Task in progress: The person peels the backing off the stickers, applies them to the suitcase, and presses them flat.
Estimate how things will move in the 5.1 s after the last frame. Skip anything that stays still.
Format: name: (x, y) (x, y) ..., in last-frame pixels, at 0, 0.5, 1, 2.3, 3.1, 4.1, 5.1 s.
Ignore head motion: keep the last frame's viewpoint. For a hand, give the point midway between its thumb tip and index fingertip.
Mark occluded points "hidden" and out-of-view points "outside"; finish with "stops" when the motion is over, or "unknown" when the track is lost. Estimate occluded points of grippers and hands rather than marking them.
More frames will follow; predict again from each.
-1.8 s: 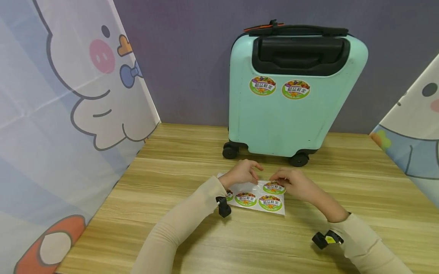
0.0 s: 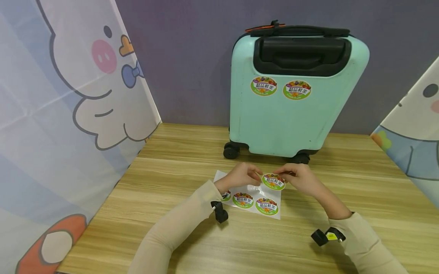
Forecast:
oval fruit sticker: (273, 181) (274, 180) (275, 178) (282, 162) (288, 149) (297, 137) (307, 126)
left hand: (263, 182) (266, 181) (267, 179) (275, 162) (279, 149) (288, 139) (297, 131)
right hand: (280, 177) (281, 175) (282, 172) (291, 154) (297, 140) (309, 128) (321, 116)

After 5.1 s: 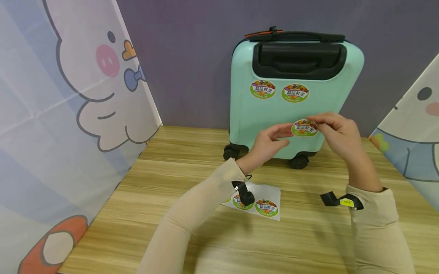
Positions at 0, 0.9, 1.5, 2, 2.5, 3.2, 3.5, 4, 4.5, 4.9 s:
oval fruit sticker: (305, 128) (317, 115) (320, 108) (322, 104) (321, 101) stops
left hand: (295, 132) (306, 123) (309, 117) (313, 114) (315, 111) (315, 110) (312, 111) (310, 114) (304, 117) (295, 114)
right hand: (318, 118) (333, 107) (338, 102) (340, 102) (338, 101) (332, 102) (331, 101) (338, 99) (345, 101) (342, 92)

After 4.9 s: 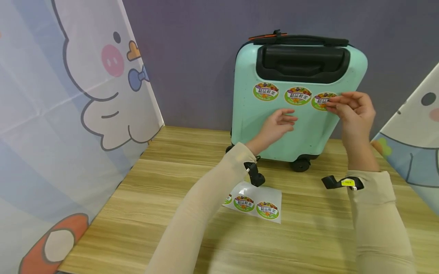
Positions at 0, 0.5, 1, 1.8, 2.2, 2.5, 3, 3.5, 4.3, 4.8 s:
left hand: (298, 117) (295, 120) (288, 126) (269, 151) (262, 158) (255, 164) (239, 170) (223, 178) (218, 193) (222, 197)
right hand: (346, 96) (327, 96) (327, 112) (303, 141) (291, 152) (280, 161) (265, 174) (254, 186) (240, 197) (236, 200)

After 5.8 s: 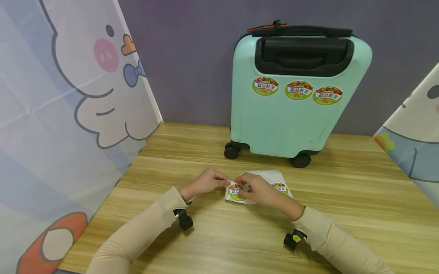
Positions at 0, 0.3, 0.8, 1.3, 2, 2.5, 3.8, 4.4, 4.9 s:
oval fruit sticker: (237, 192) (238, 189) (239, 190) (240, 190) (242, 192) (242, 192) (244, 191) (246, 191) (248, 190)
right hand: (236, 193) (237, 190) (238, 190) (238, 190) (241, 189) (244, 190) (247, 189) (249, 189) (251, 187)

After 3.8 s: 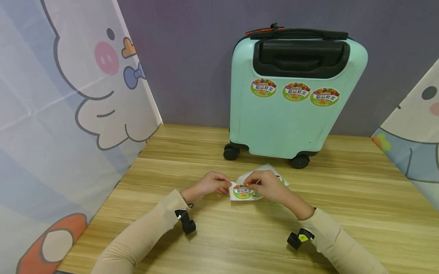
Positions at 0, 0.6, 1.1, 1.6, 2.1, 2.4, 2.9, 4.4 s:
oval fruit sticker: (244, 192) (245, 191) (247, 190) (249, 188) (253, 185) (256, 183) (258, 183) (252, 174)
left hand: (231, 188) (231, 188) (230, 188) (229, 188) (228, 188) (227, 188) (227, 187) (240, 175)
right hand: (246, 189) (248, 189) (250, 188) (252, 187) (259, 183) (263, 181) (264, 181) (258, 173)

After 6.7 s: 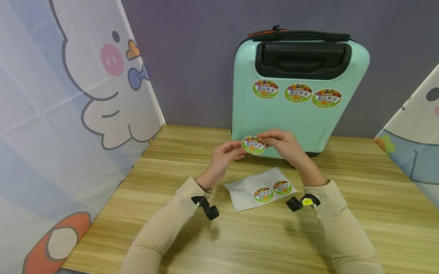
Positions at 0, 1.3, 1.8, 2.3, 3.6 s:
oval fruit sticker: (254, 145) (256, 129) (256, 123) (257, 119) (256, 113)
left hand: (245, 147) (246, 134) (248, 129) (249, 126) (248, 123)
right hand: (262, 137) (268, 127) (268, 126) (267, 123) (264, 123)

